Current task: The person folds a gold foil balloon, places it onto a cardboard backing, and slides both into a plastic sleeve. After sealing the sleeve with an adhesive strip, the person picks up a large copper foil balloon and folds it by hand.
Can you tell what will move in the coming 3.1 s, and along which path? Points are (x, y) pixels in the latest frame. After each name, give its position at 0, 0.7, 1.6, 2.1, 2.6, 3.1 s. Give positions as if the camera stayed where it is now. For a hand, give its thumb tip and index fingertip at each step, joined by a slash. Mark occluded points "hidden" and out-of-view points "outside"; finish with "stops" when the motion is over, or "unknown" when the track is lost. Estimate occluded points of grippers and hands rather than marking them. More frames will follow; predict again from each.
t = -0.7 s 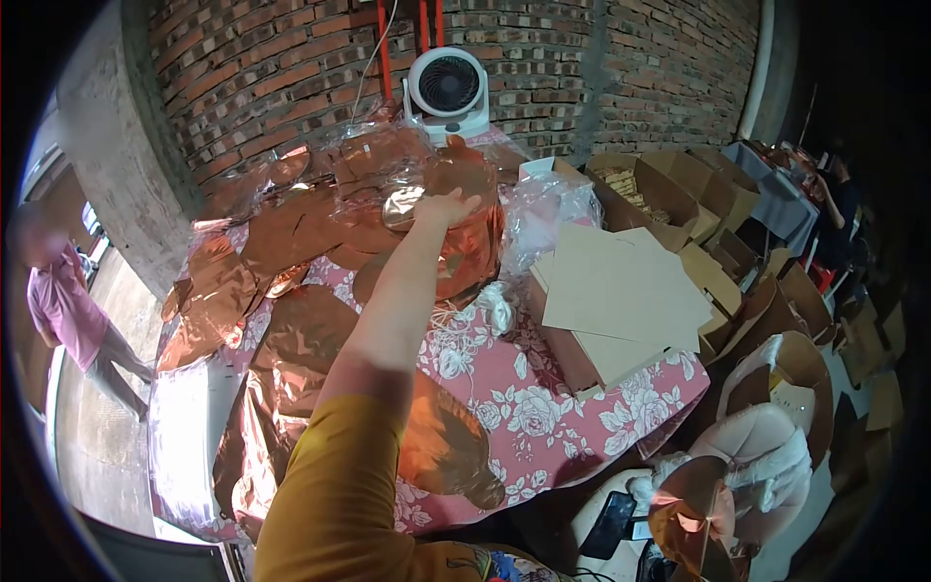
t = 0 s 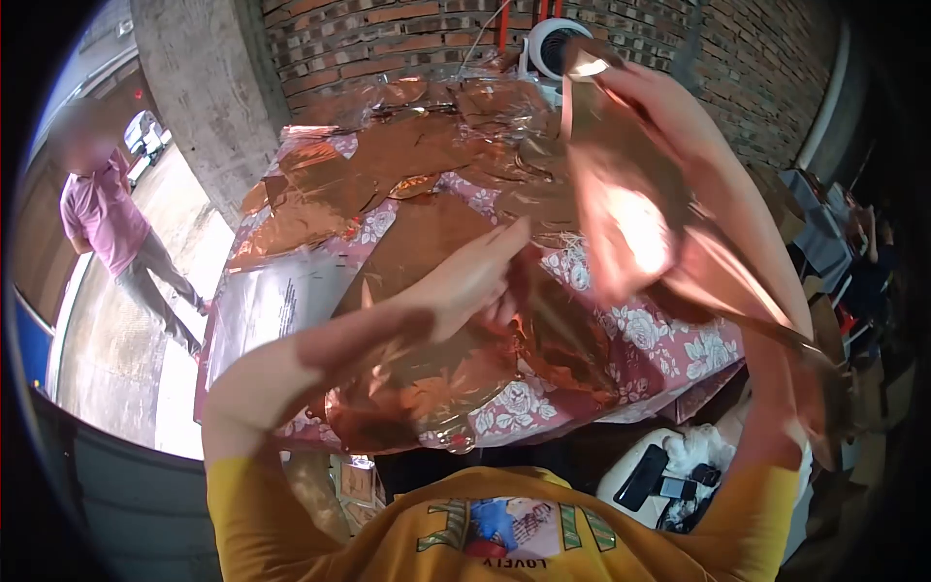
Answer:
large copper foil balloon: (652, 226) (443, 115) (435, 279) (437, 316) (439, 326) (431, 331)
left hand: (521, 219)/(539, 272) (391, 206)/(435, 226) (355, 267)/(385, 282) (392, 212)/(397, 219) (419, 229)/(420, 212) (407, 212)/(407, 197)
right hand: (605, 71)/(604, 85) outside/(405, 1) (407, 389)/(408, 370) (404, 404)/(397, 391) (380, 429)/(376, 404) (377, 437)/(368, 408)

